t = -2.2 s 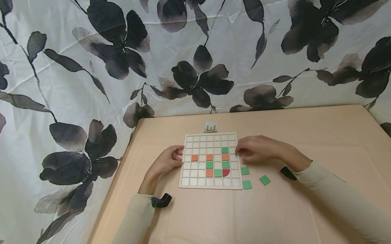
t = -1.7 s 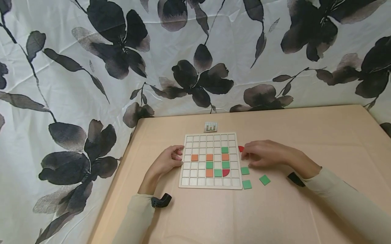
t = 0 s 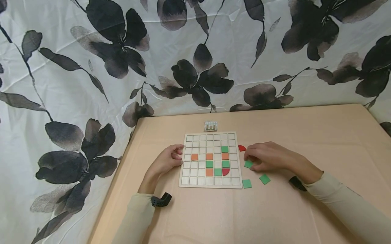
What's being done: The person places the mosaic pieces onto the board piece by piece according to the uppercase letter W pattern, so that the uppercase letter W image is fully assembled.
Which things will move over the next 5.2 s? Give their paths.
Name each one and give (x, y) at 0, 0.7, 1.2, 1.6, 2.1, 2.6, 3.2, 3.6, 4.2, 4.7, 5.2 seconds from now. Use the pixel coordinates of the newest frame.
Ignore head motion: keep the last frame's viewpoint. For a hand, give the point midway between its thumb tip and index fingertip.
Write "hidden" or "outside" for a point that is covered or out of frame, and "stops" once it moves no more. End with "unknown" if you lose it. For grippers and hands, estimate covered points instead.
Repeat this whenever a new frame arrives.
green square tile: (249, 165) (248, 165) (249, 162) (248, 159) (242, 157) (233, 158) (223, 160) (217, 161) (209, 165) (204, 170) (201, 172)
right hand: (249, 166) (249, 166) (249, 164) (249, 162) (243, 158) (232, 159) (223, 161) (217, 163) (209, 166) (203, 171) (200, 172)

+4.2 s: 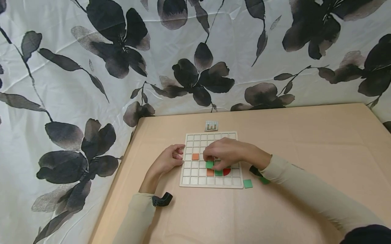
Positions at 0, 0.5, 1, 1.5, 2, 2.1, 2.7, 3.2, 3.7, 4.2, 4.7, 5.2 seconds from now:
green square tile: (210, 165) (205, 170) (202, 171) stops
right hand: (210, 165) (204, 171) (201, 172) (201, 173) (202, 173) (202, 173) (215, 166) (228, 158) (239, 152) (244, 149) stops

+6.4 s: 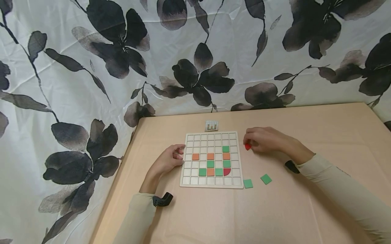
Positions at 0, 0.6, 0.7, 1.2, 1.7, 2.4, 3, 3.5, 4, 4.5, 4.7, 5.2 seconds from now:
red quarter-circle tile: (248, 146) (248, 146) (248, 145) (248, 146) (249, 146) (249, 147) (251, 148) (249, 146) (242, 145) (235, 148) (232, 149) (225, 151)
right hand: (248, 146) (248, 148) (248, 148) (252, 146) (252, 147) (249, 149) (250, 149) (248, 148) (243, 147) (234, 150) (231, 150) (223, 153)

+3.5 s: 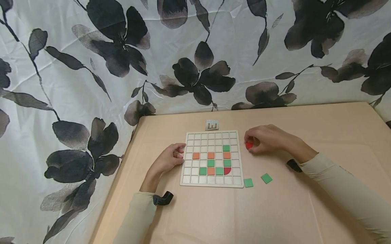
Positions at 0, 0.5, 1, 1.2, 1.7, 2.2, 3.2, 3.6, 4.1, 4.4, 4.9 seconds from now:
red quarter-circle tile: (249, 145) (243, 144) (235, 147) (233, 148) (225, 151) (217, 154) (204, 161) (201, 165) (197, 169) stops
right hand: (249, 148) (243, 146) (234, 149) (231, 150) (224, 152) (216, 156) (203, 164) (200, 167) (197, 170) (195, 171) (194, 171)

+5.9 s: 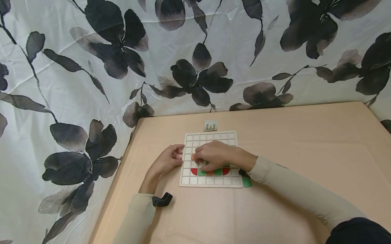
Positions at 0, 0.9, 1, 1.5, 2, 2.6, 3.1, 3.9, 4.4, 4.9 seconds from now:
green square tile: (247, 183) (247, 183) (247, 183) (247, 183) (247, 183) (247, 183) (246, 182) (251, 172) stops
right hand: (199, 168) (220, 163) (222, 163) (234, 162) (242, 166) (247, 179) (248, 182) (252, 173) stops

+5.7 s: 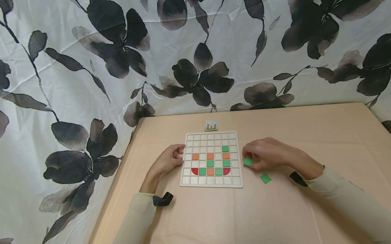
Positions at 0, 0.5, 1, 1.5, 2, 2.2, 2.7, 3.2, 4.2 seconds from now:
green square tile: (247, 161) (242, 158) (232, 155) (224, 154) (216, 156) (213, 157) (206, 159) (202, 161) (196, 163)
right hand: (249, 163) (242, 158) (232, 156) (224, 155) (216, 156) (212, 157) (205, 161) (201, 162) (196, 163)

